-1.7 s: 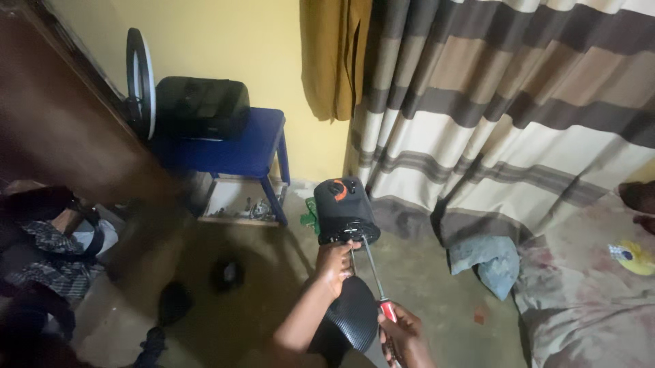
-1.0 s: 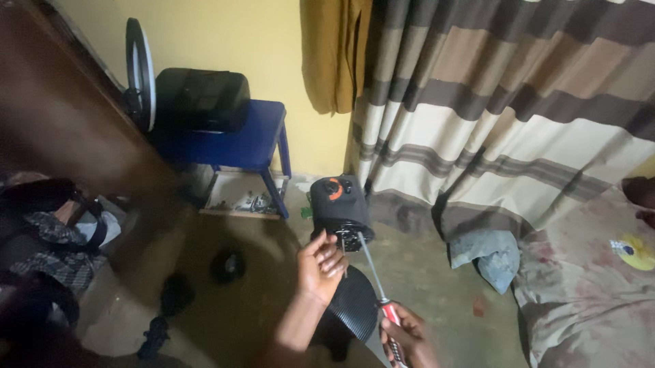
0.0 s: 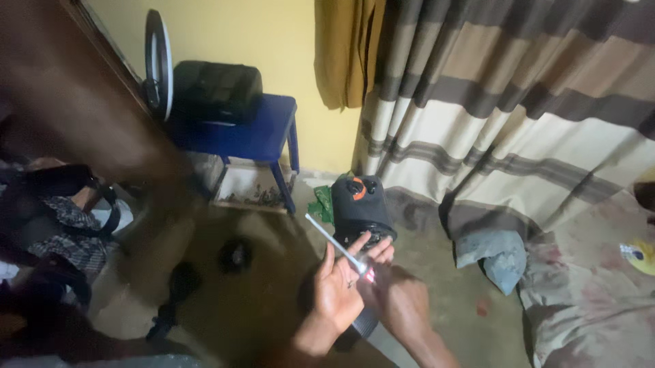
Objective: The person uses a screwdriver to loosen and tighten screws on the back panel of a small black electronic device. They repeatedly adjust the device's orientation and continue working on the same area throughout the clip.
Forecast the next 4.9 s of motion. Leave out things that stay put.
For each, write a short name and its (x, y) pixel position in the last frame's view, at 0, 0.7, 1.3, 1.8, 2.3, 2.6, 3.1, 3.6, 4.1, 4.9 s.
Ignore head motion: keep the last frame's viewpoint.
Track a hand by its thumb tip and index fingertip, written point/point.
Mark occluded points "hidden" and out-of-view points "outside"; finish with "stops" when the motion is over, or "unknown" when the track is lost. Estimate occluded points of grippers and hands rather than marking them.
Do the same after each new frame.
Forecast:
screwdriver with red, white and black handle: (355, 262) (359, 285) (357, 285) (375, 307) (378, 313) (375, 323) (376, 312) (374, 302) (375, 299) (372, 297)
left hand: (327, 242)/(371, 233) (357, 294)/(351, 305) (349, 287)/(354, 291) (341, 246)/(347, 250) (347, 246)/(351, 251) (348, 255)/(350, 258) (366, 251)/(368, 252) (364, 245)/(369, 244) (365, 242)/(370, 244) (359, 242)/(366, 239)
right hand: (360, 285)/(366, 261) (362, 305)/(373, 296) (359, 300)/(363, 287) (370, 333)/(374, 308) (373, 335)/(375, 312) (379, 334)/(370, 321) (377, 319)/(370, 320) (374, 306)/(366, 305) stops

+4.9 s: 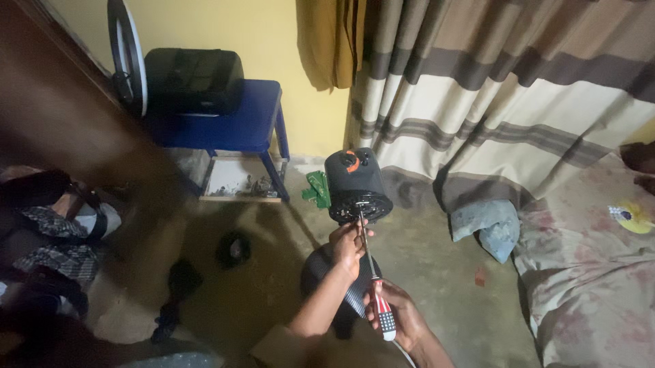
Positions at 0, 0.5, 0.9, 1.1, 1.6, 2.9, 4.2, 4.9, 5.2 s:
screwdriver with red, white and black handle: (375, 279) (372, 279) (370, 276) (367, 276) (365, 273) stops
right hand: (377, 286)/(369, 284) (377, 279)/(365, 287) (364, 290)/(370, 291) (375, 280)/(363, 288) (376, 287)/(367, 289) (369, 284)/(367, 293) (379, 278)/(360, 287) (366, 287)/(367, 290) (379, 281)/(361, 292)

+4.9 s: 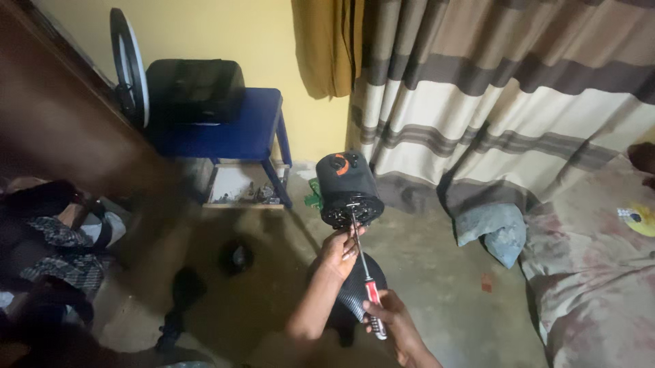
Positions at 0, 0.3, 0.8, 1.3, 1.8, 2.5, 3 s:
left hand: (352, 229)/(356, 227) (350, 233)/(354, 229) (348, 229)/(355, 230) (350, 232)/(356, 233) (347, 235)/(352, 233) (343, 230)/(343, 239) (363, 233)/(356, 246)
right hand: (367, 298)/(368, 301) (379, 292)/(362, 304) (379, 294)/(360, 302) (370, 297)/(357, 301) (369, 295)/(364, 297) (372, 289)/(365, 296) (369, 289)/(375, 291)

